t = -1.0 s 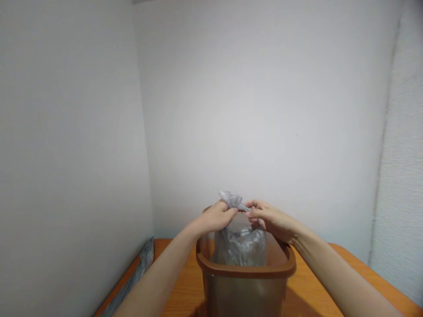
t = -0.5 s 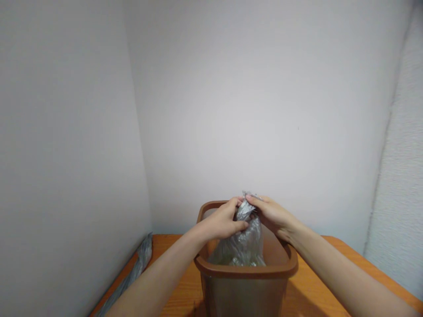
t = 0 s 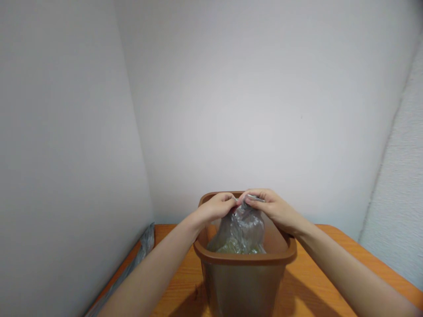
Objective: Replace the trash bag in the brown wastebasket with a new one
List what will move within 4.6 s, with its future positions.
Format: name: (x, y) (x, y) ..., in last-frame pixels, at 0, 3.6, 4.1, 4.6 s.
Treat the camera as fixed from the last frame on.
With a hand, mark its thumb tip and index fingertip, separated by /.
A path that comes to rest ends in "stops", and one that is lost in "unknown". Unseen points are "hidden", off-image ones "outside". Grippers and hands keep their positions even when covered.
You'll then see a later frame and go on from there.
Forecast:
brown wastebasket: (245, 262) (245, 262) (246, 245) (250, 293)
filled gray trash bag: (241, 233) (344, 247) stops
left hand: (243, 204)/(237, 211) (183, 202)/(185, 210) (206, 219)/(204, 228) (204, 294)/(207, 267)
right hand: (244, 200)/(236, 204) (343, 270)/(336, 263) unknown

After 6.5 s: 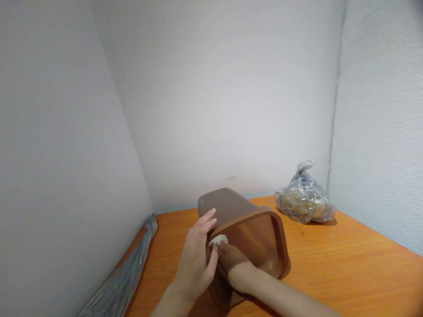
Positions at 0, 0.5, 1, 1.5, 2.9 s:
brown wastebasket: (243, 242) (250, 240) (254, 241) (246, 229) (238, 229)
white wiping cloth: (219, 240) (247, 247) (253, 216) (261, 234) (247, 260)
left hand: (211, 249)/(217, 227) (209, 254)/(220, 237) (225, 238)/(239, 225) (225, 241)/(238, 220) (208, 215)/(207, 220)
right hand: (220, 272)/(218, 257) (256, 268)/(245, 262) (233, 244)/(235, 234) (281, 266)/(260, 255) (266, 273)/(248, 271)

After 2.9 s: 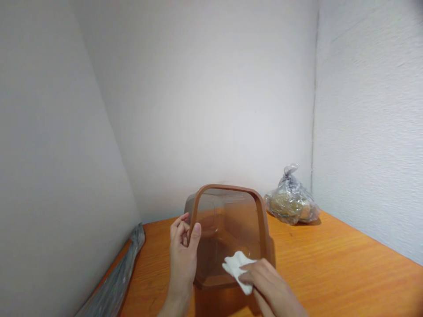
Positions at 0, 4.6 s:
brown wastebasket: (229, 236) (213, 204)
empty gray trash bag: (117, 280) (200, 206)
left hand: (198, 223)/(197, 228) (114, 213)/(142, 205)
right hand: (258, 280)/(240, 279) (227, 164)/(226, 165)

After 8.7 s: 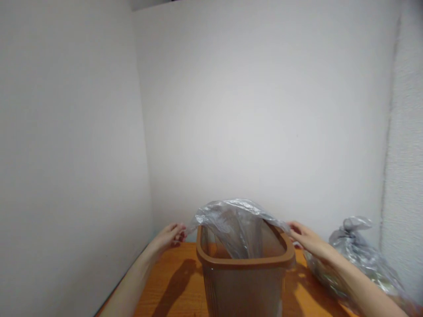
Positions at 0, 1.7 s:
empty gray trash bag: (238, 222) (244, 254)
left hand: (190, 222)/(187, 229) (209, 220)/(205, 232)

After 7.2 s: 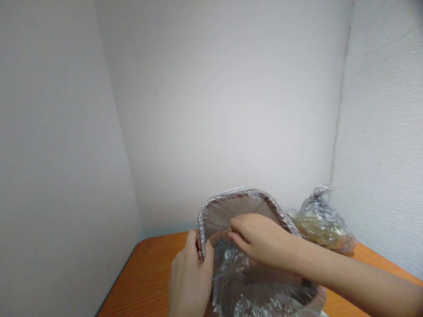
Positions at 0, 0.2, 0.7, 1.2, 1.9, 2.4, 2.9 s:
brown wastebasket: (252, 260) (254, 259) (243, 258) stops
empty gray trash bag: (252, 262) (255, 259) (246, 234) (250, 235) (244, 236) (243, 237) (245, 233)
right hand: (232, 234)/(235, 237) (248, 198)/(243, 190) (253, 184)/(244, 195) (290, 204)/(278, 201) (301, 265)/(295, 264) unknown

